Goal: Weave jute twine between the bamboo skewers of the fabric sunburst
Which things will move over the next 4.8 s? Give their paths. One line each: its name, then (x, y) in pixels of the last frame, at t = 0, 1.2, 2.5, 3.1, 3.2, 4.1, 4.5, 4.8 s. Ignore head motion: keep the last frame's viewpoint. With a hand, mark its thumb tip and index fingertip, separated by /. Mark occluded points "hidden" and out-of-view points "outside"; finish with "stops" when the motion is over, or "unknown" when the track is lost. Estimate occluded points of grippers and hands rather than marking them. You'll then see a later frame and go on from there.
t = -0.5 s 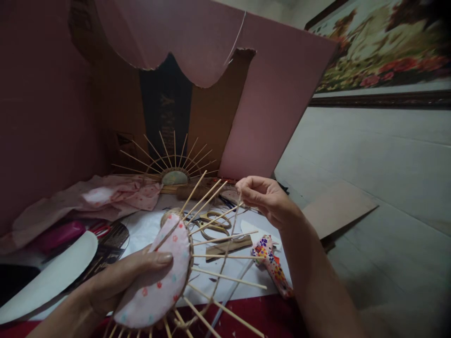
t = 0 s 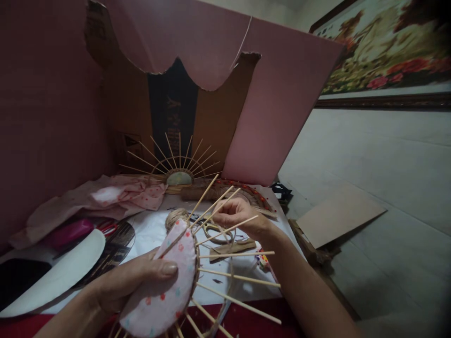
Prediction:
pink dotted fabric sunburst with bamboo skewers: (166, 284) (170, 274) (172, 282) (163, 278) (161, 277) (115, 293) (83, 304) (127, 318)
jute twine strand: (230, 242) (221, 248) (220, 242) (216, 239) (212, 237) (188, 227) (169, 232) (200, 252)
left hand: (179, 269)/(191, 267) (187, 255)/(188, 262) (190, 265)/(192, 272) unknown
right hand: (213, 218)/(219, 221) (230, 224)/(229, 227) (232, 209)/(229, 210) (230, 205)/(228, 210) (228, 206)/(226, 211) (233, 205)/(231, 209) (212, 203)/(212, 203) (181, 232)/(185, 230)

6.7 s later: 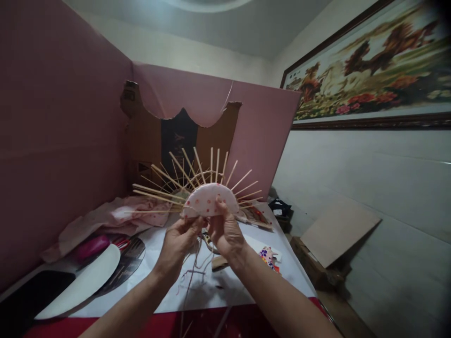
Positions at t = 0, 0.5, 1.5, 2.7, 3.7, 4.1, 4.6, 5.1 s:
pink dotted fabric sunburst with bamboo skewers: (211, 200) (224, 194) (213, 210) stops
jute twine strand: (197, 244) (215, 214) (207, 231) (203, 232) stops
left hand: (204, 219)/(206, 216) (205, 213)/(202, 215) (197, 230)/(196, 219) (183, 224)/(185, 221) (186, 222)/(187, 226) (185, 221)/(186, 219) (186, 224)/(185, 221) (187, 227)/(188, 224)
right hand: (216, 198)/(210, 198) (234, 189)/(219, 190) (227, 202)/(215, 204) (224, 207)/(214, 212) stops

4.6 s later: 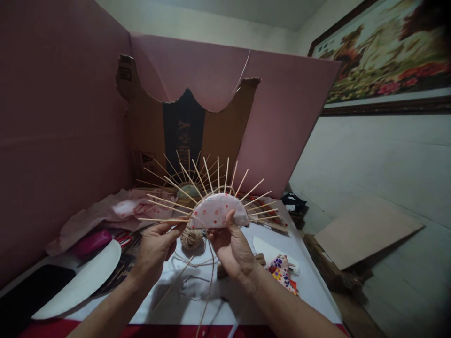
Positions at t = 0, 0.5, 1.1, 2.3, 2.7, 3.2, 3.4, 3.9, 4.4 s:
pink dotted fabric sunburst with bamboo skewers: (218, 210) (217, 212) (207, 214) (214, 226) (215, 227) (201, 204) (216, 216) (223, 209) (223, 209)
jute twine strand: (206, 235) (205, 239) (199, 245) (215, 247) (215, 248) (200, 241) (201, 242) (208, 232) (208, 232)
left hand: (188, 227)/(188, 221) (189, 231)/(191, 227) (193, 228)/(190, 230) (202, 242)/(201, 239) (203, 244)/(199, 243) (184, 226)/(172, 240) (199, 238)/(194, 237) (191, 232)/(192, 225) (189, 232)/(184, 222)
right hand: (231, 208)/(221, 213) (230, 211)/(221, 212) (211, 216)/(201, 228) (238, 217)/(226, 198) (236, 219)/(222, 205) (213, 226)/(206, 227) (210, 223)/(206, 221) (218, 214)/(217, 215) (218, 215)/(215, 212)

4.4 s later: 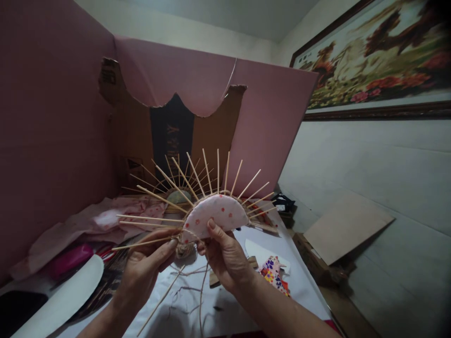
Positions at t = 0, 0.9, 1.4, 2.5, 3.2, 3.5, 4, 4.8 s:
pink dotted fabric sunburst with bamboo skewers: (214, 215) (217, 209) (214, 215) (202, 218) (189, 213) (189, 211) (191, 216) (199, 223)
jute twine strand: (199, 239) (201, 235) (198, 239) (188, 246) (184, 246) (182, 247) (185, 249) (198, 248)
left hand: (178, 242)/(173, 230) (177, 238)/(176, 226) (180, 239)/(181, 232) (181, 238)/(176, 242) (172, 236)/(153, 251) (168, 235)/(152, 249) (174, 238)/(158, 252) (178, 238)/(164, 255)
right hand: (209, 221)/(206, 219) (213, 217)/(208, 215) (208, 221)/(204, 221) (193, 233)/(192, 234) (223, 218)/(218, 200) (229, 215)/(225, 200) (228, 218)/(223, 203) (230, 218)/(227, 219)

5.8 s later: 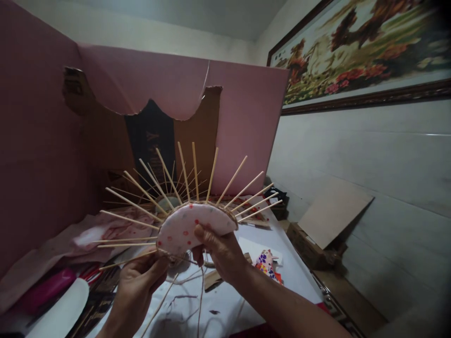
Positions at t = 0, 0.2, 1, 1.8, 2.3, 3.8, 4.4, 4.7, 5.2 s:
pink dotted fabric sunburst with bamboo skewers: (195, 225) (195, 225) (193, 227) (192, 224) (175, 220) (175, 223) (179, 227) (175, 222) (171, 218)
jute twine strand: (190, 262) (189, 262) (187, 263) (186, 258) (182, 264) (174, 259) (174, 259) (172, 258) (166, 257)
left hand: (173, 257)/(165, 260) (171, 260)/(164, 258) (168, 258)/(163, 260) (167, 255)/(162, 251) (156, 245)/(145, 264) (155, 245)/(137, 268) (157, 248)/(137, 272) (158, 246)/(138, 267) (151, 242)/(135, 266)
right hand: (194, 228)/(192, 234) (196, 228)/(192, 232) (196, 229)/(192, 230) (197, 225)/(190, 226) (201, 223)/(203, 213) (208, 219)/(208, 215) (211, 217)/(210, 216) (215, 212)/(211, 213) (211, 213)/(209, 219)

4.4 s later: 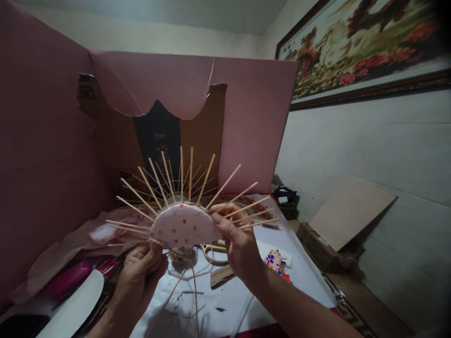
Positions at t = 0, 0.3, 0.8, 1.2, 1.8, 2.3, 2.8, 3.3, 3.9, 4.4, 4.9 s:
pink dotted fabric sunburst with bamboo skewers: (185, 224) (181, 219) (177, 215) (172, 213) (177, 220) (179, 224) (181, 228) (184, 230) (184, 233) (186, 234) (189, 235)
jute twine strand: (180, 255) (179, 254) (173, 253) (171, 254) (176, 254) (176, 254) (180, 255) (181, 257) (184, 258) stops
left hand: (164, 245)/(146, 266) (165, 242)/(147, 261) (159, 238)/(144, 260) (157, 237)/(141, 256) (158, 244)/(147, 254) (157, 243)/(150, 259) (160, 246)/(153, 252) (161, 249)/(157, 247) (164, 252)/(159, 249) unknown
right hand: (215, 215)/(215, 214) (219, 210)/(216, 211) (216, 212)/(215, 217) (215, 219)/(214, 219) (219, 217)/(215, 210) (219, 214)/(217, 215) (220, 218)/(214, 212) (224, 219)/(217, 216) (222, 222)/(212, 214) (221, 223)/(213, 218) (216, 228)/(214, 227)

